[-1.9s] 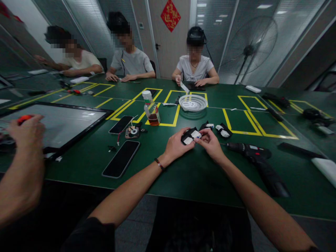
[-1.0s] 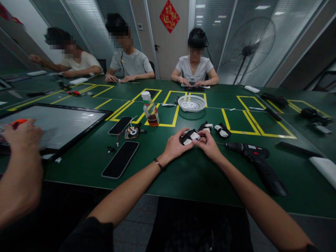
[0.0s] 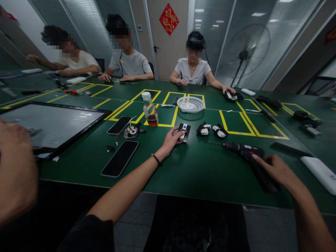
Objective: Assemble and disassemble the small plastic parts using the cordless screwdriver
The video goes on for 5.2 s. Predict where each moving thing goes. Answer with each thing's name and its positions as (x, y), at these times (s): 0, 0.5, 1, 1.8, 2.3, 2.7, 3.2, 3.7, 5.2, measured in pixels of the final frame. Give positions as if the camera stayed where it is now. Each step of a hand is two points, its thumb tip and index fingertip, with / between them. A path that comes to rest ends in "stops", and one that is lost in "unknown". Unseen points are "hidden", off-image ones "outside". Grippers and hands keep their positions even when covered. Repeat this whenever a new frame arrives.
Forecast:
black cordless screwdriver: (255, 155) (259, 154) (236, 155) (223, 143) (225, 143) (224, 143) (226, 146) stops
black plastic part with white clips and label: (183, 132) (180, 131) (176, 130) (174, 129) (176, 128) stops
left hand: (184, 132)/(181, 127) (182, 130)/(178, 127) (180, 131)/(173, 124) (179, 130)/(172, 124) (180, 131)/(173, 123) (180, 131)/(173, 123) (181, 133)/(171, 123) (181, 133)/(171, 127) (179, 129)/(172, 128)

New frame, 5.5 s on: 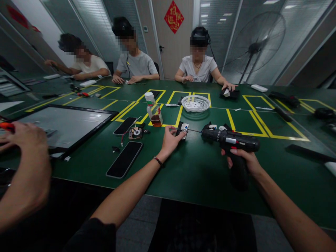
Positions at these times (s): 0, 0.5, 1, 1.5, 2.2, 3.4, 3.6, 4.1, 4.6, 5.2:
black cordless screwdriver: (236, 148) (235, 149) (234, 149) (233, 149) (233, 149) (253, 161) (260, 163) (259, 160) (255, 158) (255, 158)
left hand: (185, 132)/(176, 129) (187, 134)/(177, 128) (186, 134)/(176, 128) (185, 134)/(175, 127) (185, 134)/(175, 127) (186, 144)/(185, 129) (184, 145)/(186, 129) (184, 140)/(184, 124) (176, 125)/(174, 125) (173, 124)/(173, 126)
right hand: (232, 150)/(225, 150) (231, 151)/(224, 153) (230, 151)/(223, 151) (229, 150)/(223, 153) (229, 150)/(224, 154) (246, 160)/(239, 162) (255, 160)/(249, 157) (258, 154)/(263, 162) (252, 153)/(257, 155) (184, 140)/(184, 138)

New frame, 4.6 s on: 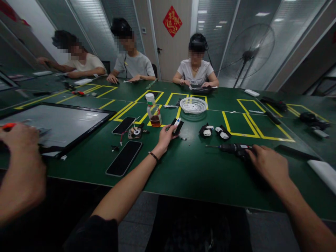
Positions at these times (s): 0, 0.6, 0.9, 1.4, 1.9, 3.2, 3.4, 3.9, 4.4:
black plastic part with white clips and label: (177, 127) (176, 127) (176, 128) (178, 128) (184, 129) (180, 128) (182, 129) stops
tiny metal piece: (184, 139) (181, 136) (182, 136) (191, 134) (189, 132) (186, 140) (185, 140) (187, 137) (189, 131)
left hand: (176, 125)/(174, 125) (173, 124)/(173, 126) (174, 125)/(173, 126) (176, 126)/(175, 126) (186, 132)/(182, 126) (179, 127)/(180, 128) (180, 127)/(181, 129) (180, 127)/(181, 129) (183, 130)/(182, 128)
right hand: (245, 151)/(249, 153) (183, 139)/(183, 137) (185, 138)/(184, 138) (190, 132)/(189, 133) (192, 131)/(192, 130) (186, 138)/(186, 135) (186, 141)/(184, 139) (188, 139)/(187, 140) (191, 131)/(189, 130)

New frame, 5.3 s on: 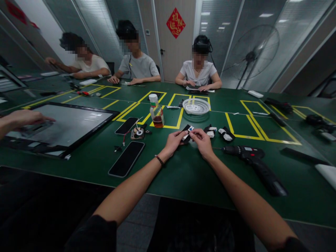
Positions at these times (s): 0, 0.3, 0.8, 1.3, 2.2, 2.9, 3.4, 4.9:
tiny metal piece: hidden hidden hidden hidden (192, 145) (195, 140) (191, 137) hidden
left hand: (187, 131)/(188, 133) (187, 132)/(188, 133) (188, 132)/(187, 130) (189, 134)/(189, 131) (183, 130)/(183, 130) (186, 132)/(185, 130) (189, 136)/(185, 129) (191, 139)/(187, 128)
right hand: (192, 134)/(191, 132) (192, 134)/(191, 132) (193, 135)/(194, 134) (193, 136)/(195, 135) (193, 147)/(191, 145) (196, 139)/(194, 141) (193, 136)/(192, 134) (192, 137)/(196, 130)

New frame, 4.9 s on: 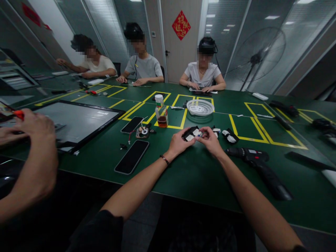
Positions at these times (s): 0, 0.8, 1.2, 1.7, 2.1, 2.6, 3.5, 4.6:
black plastic part with white clips and label: (192, 134) (193, 134) (194, 135) (192, 134) (193, 135) (192, 134) (184, 130) (184, 130)
left hand: (195, 139)/(192, 128) (193, 134)/(192, 130) (192, 133)/(193, 131) (191, 131)/(191, 130) (192, 133)/(192, 131) (191, 133)/(192, 130) (187, 133)/(182, 127) (188, 131)/(181, 125)
right hand: (197, 138)/(200, 131) (198, 134)/(198, 129) (197, 135)/(197, 130) (196, 135)/(196, 130) (196, 136)/(197, 131) (197, 135)/(197, 130) (212, 128)/(216, 120) (227, 135)/(236, 131)

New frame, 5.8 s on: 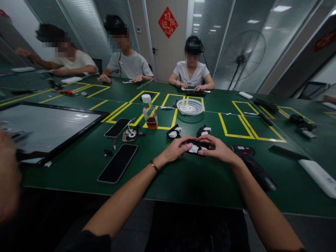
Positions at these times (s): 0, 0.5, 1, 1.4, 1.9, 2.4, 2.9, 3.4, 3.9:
black plastic part with white clips: (196, 147) (195, 149) (194, 145) (194, 143) (193, 143) (193, 145) (193, 145) (187, 138) (186, 137)
left hand: (193, 146)/(197, 139) (196, 153)/(198, 140) (194, 143)/(193, 137) (193, 140)/(192, 137) (194, 146)/(194, 138) (195, 150)/(198, 144) (195, 148)/(197, 146) (189, 138)/(189, 137) (188, 139)/(187, 136)
right hand: (201, 153)/(199, 141) (198, 158)/(195, 143) (196, 147)/(197, 137) (197, 146)/(198, 136) (198, 146)/(198, 137) (197, 149)/(197, 137) (197, 146)/(196, 137) (244, 158)/(255, 151) (249, 164)/(252, 161)

